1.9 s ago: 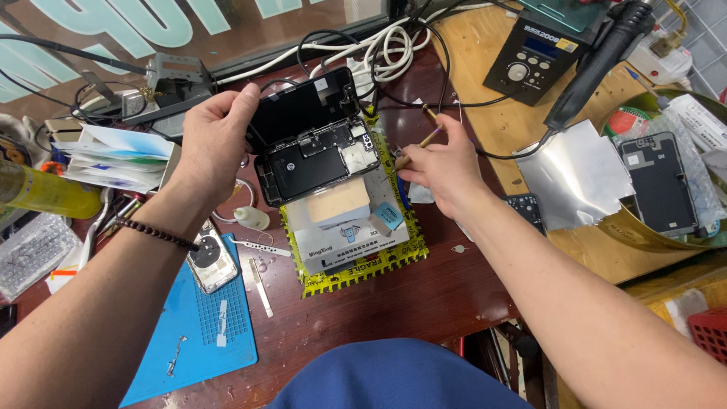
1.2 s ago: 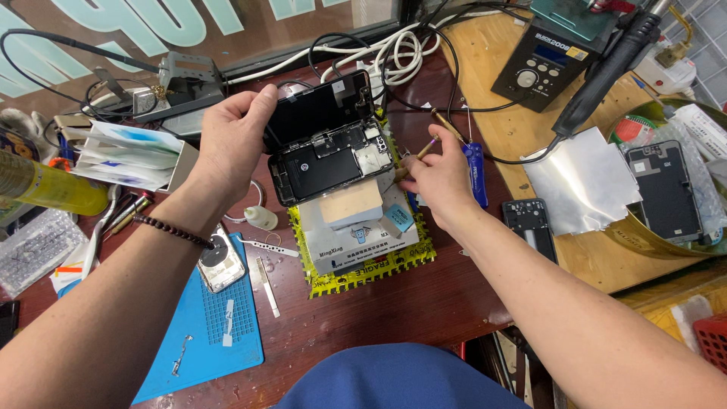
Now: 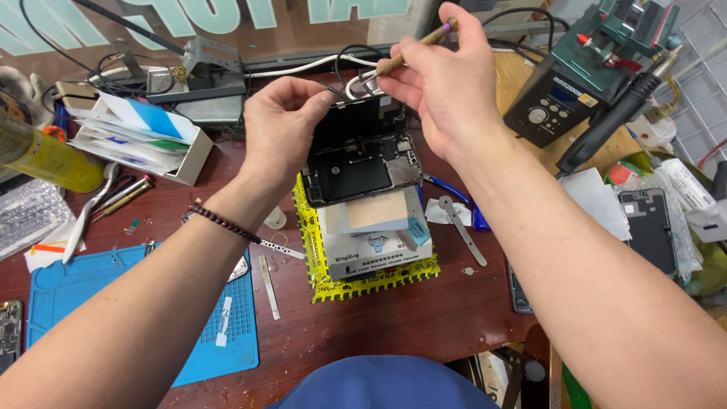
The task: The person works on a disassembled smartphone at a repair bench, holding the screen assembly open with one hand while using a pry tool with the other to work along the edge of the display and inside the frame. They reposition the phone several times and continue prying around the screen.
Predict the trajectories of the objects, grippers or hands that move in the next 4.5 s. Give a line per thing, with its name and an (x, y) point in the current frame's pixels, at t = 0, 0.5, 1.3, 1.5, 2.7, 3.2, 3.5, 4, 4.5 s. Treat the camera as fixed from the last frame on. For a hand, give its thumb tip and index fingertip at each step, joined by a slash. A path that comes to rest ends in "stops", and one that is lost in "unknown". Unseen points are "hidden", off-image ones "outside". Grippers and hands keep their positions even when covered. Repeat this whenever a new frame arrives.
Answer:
brass precision screwdriver with purple band: (409, 51) (378, 51) stops
right hand: (408, 42)/(440, 6) (371, 38)/(398, 5) (372, 43)/(404, 5) stops

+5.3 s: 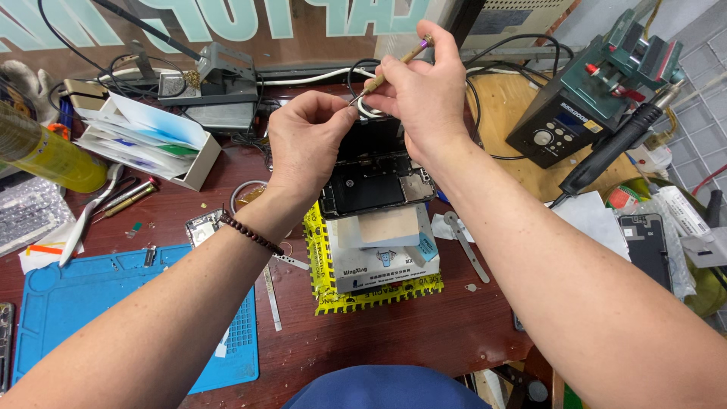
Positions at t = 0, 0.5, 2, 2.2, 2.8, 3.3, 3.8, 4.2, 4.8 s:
brass precision screwdriver with purple band: (393, 68) (393, 67) (407, 131) (406, 131) (407, 130) (406, 131) (396, 133) (391, 130) (389, 134)
left hand: (352, 108)/(349, 111) (352, 107)/(347, 112) (329, 103)/(347, 116) stops
right hand: (386, 63)/(417, 24) (387, 63)/(417, 18) (399, 136)/(413, 92) (399, 136)/(412, 92) (399, 134)/(413, 89) (398, 135)/(412, 90) (386, 136)/(391, 92) (382, 134)/(381, 93) (388, 127)/(381, 95)

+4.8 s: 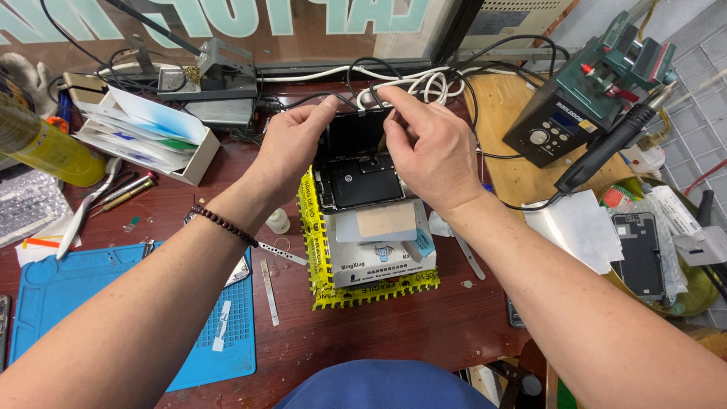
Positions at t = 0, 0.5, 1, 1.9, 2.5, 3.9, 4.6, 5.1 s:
black smartphone with hinged-open screen: (363, 161) (367, 161) (358, 154) (351, 153) (363, 165) (371, 168) stops
brass precision screwdriver with purple band: (387, 131) (417, 117) (463, 187) (437, 185) (395, 48) (386, 67) stops
left hand: (332, 100)/(347, 118) (332, 100)/(338, 130) (315, 99)/(322, 114) (306, 102)/(315, 110) (334, 111)/(333, 104) (350, 114)/(349, 115) (351, 114)/(348, 115) (350, 115)/(342, 109)
right hand: (387, 124)/(379, 93) (420, 112)/(445, 59) (462, 182)/(473, 172) (430, 183)/(458, 157) (391, 44)/(430, 2) (385, 62)/(413, 15) (385, 62)/(413, 15) (390, 58)/(420, 11)

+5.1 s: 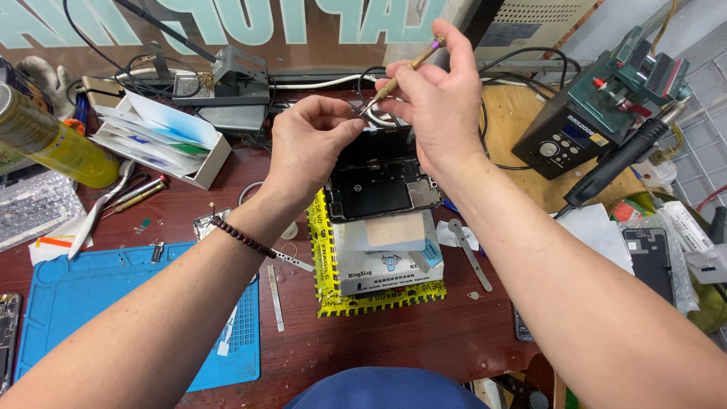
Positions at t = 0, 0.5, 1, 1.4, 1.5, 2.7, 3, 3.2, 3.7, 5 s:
brass precision screwdriver with purple band: (403, 75) (453, 132) (440, 144) (440, 145) (440, 144) (431, 143) (430, 144) (430, 144) (430, 143) (407, 194)
left hand: (360, 122)/(353, 117) (345, 111)/(351, 136) (345, 110)/(348, 134) (347, 112)/(351, 138) (347, 112)/(352, 137) (347, 113)/(351, 138) (348, 113)/(347, 136) (347, 113)/(348, 138) (349, 111)/(351, 137) (341, 111)/(347, 139)
right hand: (403, 68)/(433, 23) (445, 137)/(472, 86) (436, 148)/(456, 101) (435, 148)/(454, 100) (434, 148)/(454, 100) (425, 154)/(430, 113) (434, 141)/(431, 108) (434, 141)/(432, 109) (429, 141)/(435, 111) (392, 196)/(403, 163)

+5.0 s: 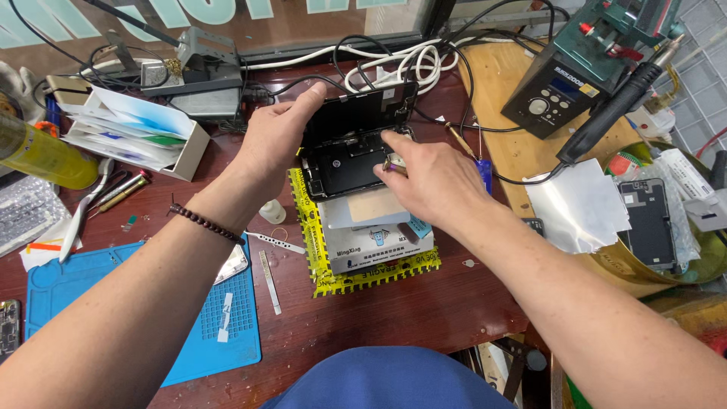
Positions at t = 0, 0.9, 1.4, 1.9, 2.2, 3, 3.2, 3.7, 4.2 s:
black smartphone with hinged-open screen: (356, 143) (352, 143) (345, 140) (344, 146) (347, 155) (346, 152) (346, 152) (380, 162) (387, 169)
brass precision screwdriver with purple band: (395, 168) (367, 166) (417, 140) (465, 166) (463, 169) (463, 148) (455, 122) (454, 143) (473, 143)
left hand: (318, 88)/(329, 117) (314, 90)/(326, 113) (296, 87)/(306, 117) (301, 114)/(299, 130) (314, 165)/(307, 134) (282, 135)/(276, 122) (261, 132)/(261, 134) (338, 175)/(328, 159) (352, 186)/(343, 174)
right hand: (380, 171)/(389, 136) (362, 170)/(365, 148) (406, 144)/(414, 148) (446, 165)/(448, 177) (449, 163)/(441, 174) (462, 130)/(453, 119) (450, 110)/(443, 98) (437, 135)/(441, 138) (454, 128)/(455, 134)

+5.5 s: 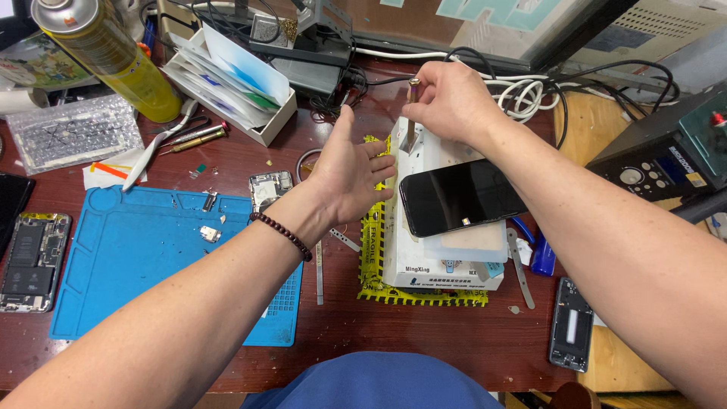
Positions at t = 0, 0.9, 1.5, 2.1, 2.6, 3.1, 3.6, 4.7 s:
black smartphone with hinged-open screen: (463, 197) (463, 197) (463, 197) (463, 197) (463, 197) (463, 197) (463, 197) (454, 182)
brass precision screwdriver with purple band: (411, 116) (493, 114) (486, 120) (498, 103) (525, 81) (523, 81) (523, 86) (545, 157)
left hand: (345, 107)/(384, 148) (502, 98)/(496, 79) (488, 100)/(485, 96) (468, 99)/(461, 97) (454, 118)/(444, 124) (455, 121)/(443, 126) (455, 123)/(444, 129) (393, 212)/(410, 162)
right hand: (407, 112)/(417, 101) (495, 95)/(480, 98) (491, 99)/(473, 108) (534, 93)/(509, 98) (524, 77)/(597, 32) (517, 77)/(595, 30) (516, 82)/(593, 35) (548, 156)/(593, 136)

